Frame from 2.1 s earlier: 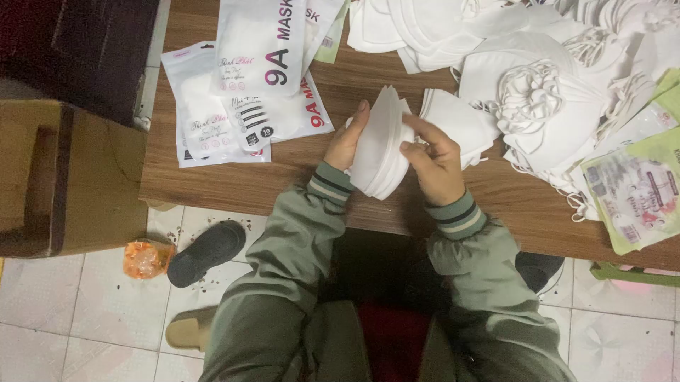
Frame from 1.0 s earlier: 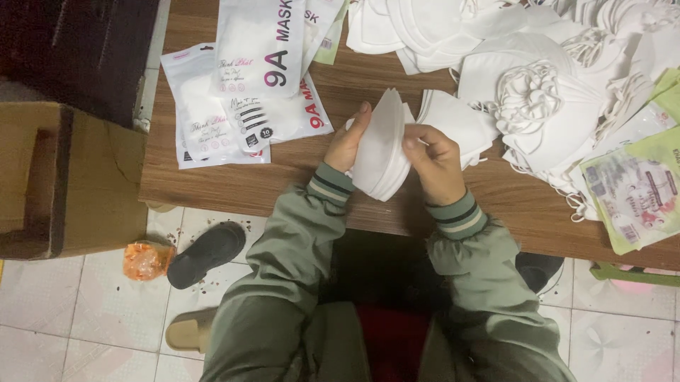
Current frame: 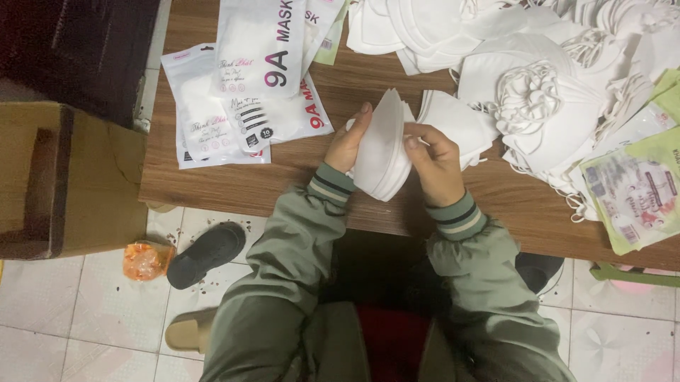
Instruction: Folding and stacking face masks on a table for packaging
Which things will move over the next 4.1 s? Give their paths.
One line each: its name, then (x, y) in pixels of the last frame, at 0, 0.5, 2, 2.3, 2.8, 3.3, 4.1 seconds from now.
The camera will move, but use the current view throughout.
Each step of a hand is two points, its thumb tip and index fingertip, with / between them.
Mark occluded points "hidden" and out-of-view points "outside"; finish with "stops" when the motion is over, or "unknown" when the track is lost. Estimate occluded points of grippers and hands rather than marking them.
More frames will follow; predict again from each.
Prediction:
stack of white folded masks: (382, 145) (383, 145) (384, 147) (384, 146) (385, 148) (397, 158) (332, 142)
green mask pouch: (636, 194) (636, 194) (636, 194) (636, 194) (636, 194) (636, 194) (658, 191)
left hand: (367, 110)/(377, 107) (367, 109)/(377, 106) (374, 107)/(381, 115) (373, 104)/(381, 112) (375, 108)/(376, 119) (404, 144)/(391, 130) (320, 128)/(336, 113)
right hand: (413, 138)/(405, 126) (409, 139)/(406, 121) (410, 136)/(406, 122) (412, 135)/(405, 123) (426, 127)/(428, 102) (408, 137)/(419, 113) (663, 220)/outside

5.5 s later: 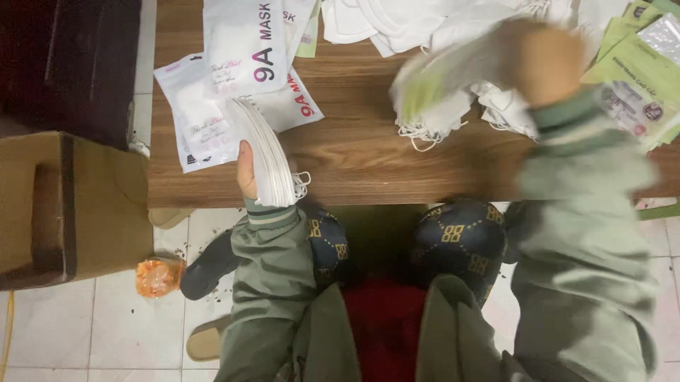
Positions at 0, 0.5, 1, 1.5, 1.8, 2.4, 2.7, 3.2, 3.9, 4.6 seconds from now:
stack of white folded masks: (268, 154) (304, 142) (299, 145) (287, 149) (344, 146) (472, 107) (472, 110) (475, 113) (377, 149) (378, 151)
green mask pouch: (441, 76) (634, 105) (511, 116) (372, 128) (388, 179) (370, 148) (364, 151) (348, 136) (330, 145) (328, 142)
left hand: (246, 147)/(264, 130) (287, 131)/(300, 115) (279, 134)/(288, 111) (272, 151)/(281, 126) (342, 144)/(323, 128) (397, 195)/(399, 157) (363, 214)/(380, 177) (386, 162)/(370, 151) (374, 162)/(373, 159) (348, 145)/(348, 143)
right hand: (503, 60)/(512, 53) (669, 135)/(673, 132) unknown

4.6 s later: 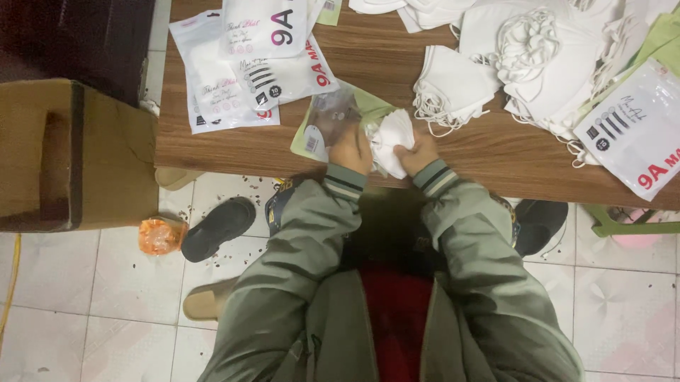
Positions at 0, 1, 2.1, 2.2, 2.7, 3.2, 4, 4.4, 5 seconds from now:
green mask pouch: (340, 125) (354, 155) (298, 101) (257, 52) (268, 17) (270, 9) stops
white folded face mask: hidden hidden hidden hidden (451, 84) (432, 84) (428, 87) (423, 83) (396, 101)
left hand: (361, 131)/(361, 129) (391, 164)/(391, 144) (279, 132)/(272, 123) (239, 102)/(230, 80) (254, 76)/(270, 27) (389, 89)/(387, 71) (387, 92)/(386, 79) (386, 79)/(380, 66) (378, 80)/(382, 79)
right hand: (395, 145)/(398, 134) (366, 169)/(369, 152) (403, 113)/(393, 118) (410, 113)/(402, 119) (454, 102)/(453, 105) (424, 105)/(455, 63) (432, 98)/(452, 57) (427, 80)/(432, 70) (427, 97)/(450, 61)

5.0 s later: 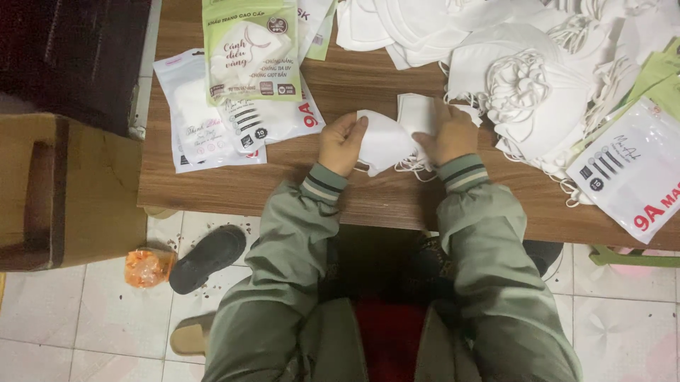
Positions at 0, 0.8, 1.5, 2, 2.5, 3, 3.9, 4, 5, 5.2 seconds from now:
white folded face mask: (382, 141) (378, 139) (365, 129) hidden hidden hidden hidden hidden hidden hidden
white folded face mask: (419, 117) (418, 122) (398, 144) (385, 148) (387, 149) (369, 134) (362, 127) (359, 127) hidden hidden
white folded face mask: hidden hidden (437, 112) (437, 112) (437, 112) (416, 124) (401, 131) (391, 134) (369, 128) (368, 127)
left hand: (364, 120)/(368, 118) (356, 117)/(362, 117) (360, 116)/(367, 116) (370, 122)/(376, 122) (375, 126)/(380, 125) (353, 117)/(355, 111) (352, 114)/(357, 111) (357, 114)/(364, 113) (349, 112)/(355, 109) (348, 109)/(354, 107)
right hand: (415, 135)/(438, 99) (418, 137)/(436, 99) (406, 126)/(409, 126) (392, 131)/(399, 132) (388, 132)/(394, 133) (420, 122)/(436, 102) (415, 117)/(418, 113) (406, 120)/(409, 117) (428, 125)/(442, 102) (422, 133)/(444, 100)

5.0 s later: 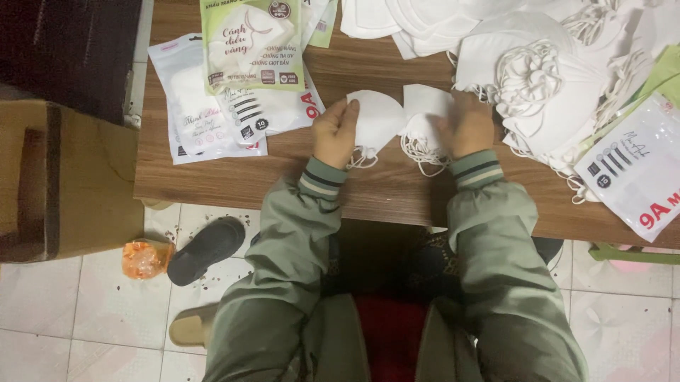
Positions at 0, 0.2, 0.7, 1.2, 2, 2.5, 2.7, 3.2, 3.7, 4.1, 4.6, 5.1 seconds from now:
white folded face mask: (427, 111) (426, 110) (427, 111) (426, 104) (387, 128) (385, 131) (383, 131) (378, 123) (373, 122) hidden hidden hidden
white folded face mask: hidden hidden hidden hidden (456, 111) (456, 111) (456, 111) (432, 116) (433, 115) (402, 135) (400, 139) (396, 140)
left hand: (355, 102)/(360, 99) (354, 100)/(360, 97) (355, 100)/(361, 98) (354, 99)/(359, 96) (362, 101)/(368, 100) (367, 104)/(371, 101) (368, 107)/(371, 101) (361, 104)/(365, 96) (357, 101)/(359, 94) (367, 105)/(372, 101) stops
right hand: (436, 117)/(451, 93) (428, 125)/(452, 91) (427, 127)/(453, 87) (434, 115)/(440, 102) (398, 122)/(402, 111) (392, 126)/(399, 121) (400, 119)/(407, 111) (436, 127)/(458, 97) (449, 101)/(454, 94) (411, 119)/(416, 114) (409, 121)/(414, 120) (408, 121)/(411, 117)

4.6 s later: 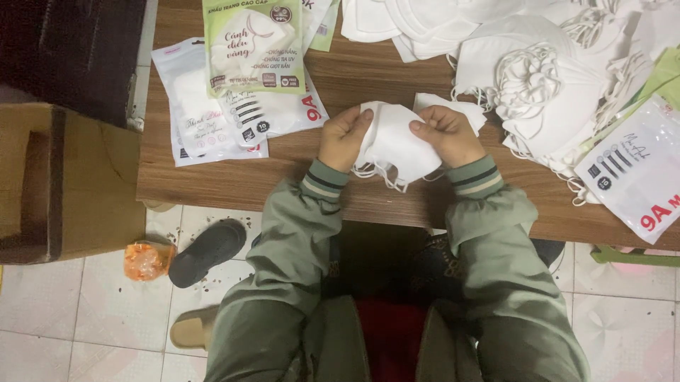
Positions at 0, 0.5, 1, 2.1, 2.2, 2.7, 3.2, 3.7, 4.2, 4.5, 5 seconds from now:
white folded face mask: (399, 141) (396, 142) (389, 142) (380, 127) (380, 128) (380, 128) (377, 127) (366, 121) hidden hidden hidden
white folded face mask: (455, 108) (455, 108) (455, 108) (433, 119) (433, 120) (432, 119) (437, 115) (405, 128) (390, 137) stops
left hand: (370, 110)/(375, 107) (371, 109)/(376, 103) (370, 110)/(377, 106) (360, 104)/(357, 96) (360, 103)/(356, 96) (360, 104)/(358, 94) (361, 103)/(356, 94) (365, 107)/(366, 101) (378, 114)/(379, 106) (375, 112)/(378, 106) (383, 124)/(388, 106)
right hand: (409, 124)/(414, 122) (408, 123)/(410, 120) (400, 121)/(405, 119) (435, 133)/(460, 97) (436, 132)/(460, 98) (441, 129)/(458, 102) (457, 107)/(463, 101) (418, 121)/(422, 119) (402, 130)/(408, 130) (397, 128)/(406, 124) (396, 129)/(404, 120)

